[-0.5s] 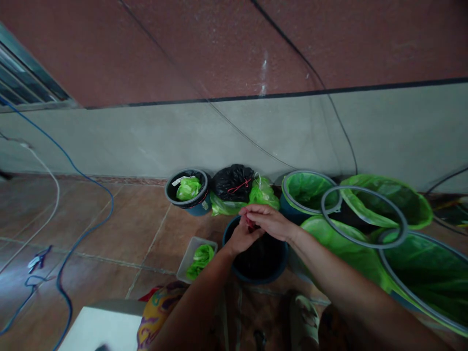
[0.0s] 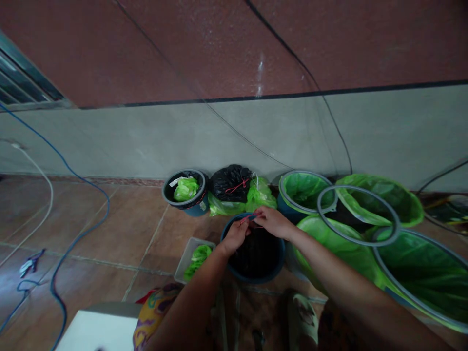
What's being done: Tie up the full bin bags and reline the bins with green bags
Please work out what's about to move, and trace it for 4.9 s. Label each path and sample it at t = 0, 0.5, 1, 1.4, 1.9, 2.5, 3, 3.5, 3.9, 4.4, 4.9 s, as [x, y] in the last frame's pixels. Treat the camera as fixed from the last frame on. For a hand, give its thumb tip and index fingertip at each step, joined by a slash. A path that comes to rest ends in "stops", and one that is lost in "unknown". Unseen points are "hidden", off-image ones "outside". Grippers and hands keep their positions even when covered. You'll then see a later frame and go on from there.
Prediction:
right hand: [257, 220]/[255, 217] [252, 231]/[253, 231] [255, 222]/[244, 222] [253, 232]/[244, 228] [255, 225]/[250, 230] [271, 226]/[267, 228] [252, 215]/[246, 219] [256, 228]/[248, 205] [252, 225]/[245, 214] [253, 228]/[247, 220] [252, 227]/[244, 230]

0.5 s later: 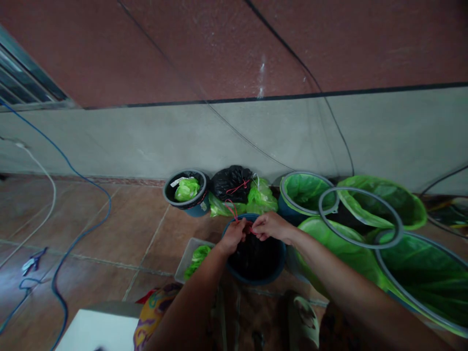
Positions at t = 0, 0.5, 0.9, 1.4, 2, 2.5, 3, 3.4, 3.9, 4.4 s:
right hand: [253, 232]/[253, 233] [255, 223]/[244, 223] [254, 233]/[245, 229] [255, 226]/[250, 231] [271, 227]/[267, 229] [252, 217]/[247, 220] [257, 229]/[249, 206] [253, 226]/[246, 215] [254, 229]/[248, 221] [252, 228]/[245, 231]

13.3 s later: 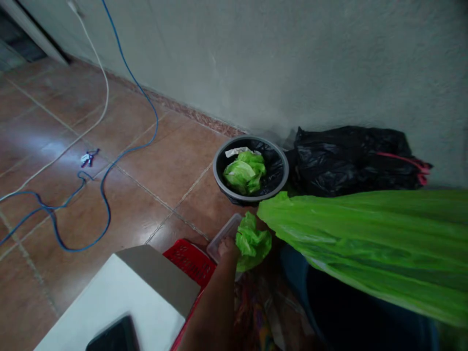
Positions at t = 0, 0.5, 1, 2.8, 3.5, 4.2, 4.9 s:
crumpled spare green bags: [252, 241] [248, 241] [252, 268] stops
left hand: [233, 249]/[232, 243] [252, 247]/[247, 237] [313, 252]/[308, 241] unknown

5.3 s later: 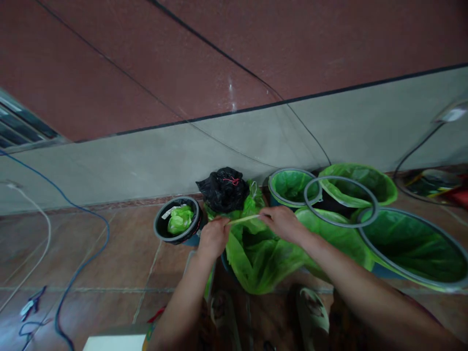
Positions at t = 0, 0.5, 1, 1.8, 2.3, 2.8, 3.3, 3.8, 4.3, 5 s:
green bin liner: [260, 255] [262, 264] [265, 264] [259, 264] [267, 276] [248, 258] [259, 264] [257, 259] [255, 261] [258, 257]
left hand: [230, 225]/[231, 229] [239, 226]/[239, 232] [233, 229]/[233, 231] [216, 228]/[218, 231] [231, 230]/[234, 226] [213, 225]/[216, 224] [225, 228]/[229, 226] [210, 232]/[214, 231] [228, 240]/[228, 242] [230, 227]/[233, 231]
right hand: [260, 217]/[260, 222] [248, 228]/[247, 230] [261, 231]/[254, 212] [278, 226]/[276, 225] [255, 218]/[252, 222] [275, 216]/[274, 219] [258, 223]/[255, 223] [270, 221]/[266, 217] [253, 230]/[253, 234] [256, 220]/[255, 224]

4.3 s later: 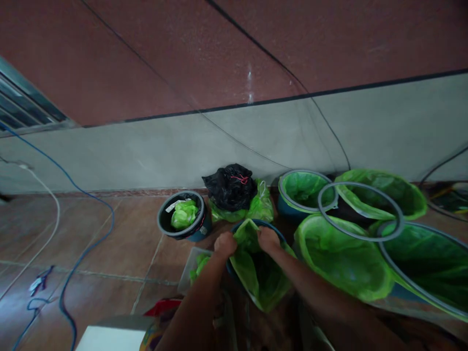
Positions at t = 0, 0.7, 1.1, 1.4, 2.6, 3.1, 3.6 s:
left hand: [232, 241]/[232, 242] [236, 227]/[238, 231] [233, 223]/[234, 225] [233, 224]/[235, 226] [224, 245]/[224, 246] unknown
right hand: [260, 232]/[259, 237] [263, 222]/[262, 225] [264, 219]/[263, 222] [263, 221]/[262, 224] [289, 249]/[283, 247] unknown

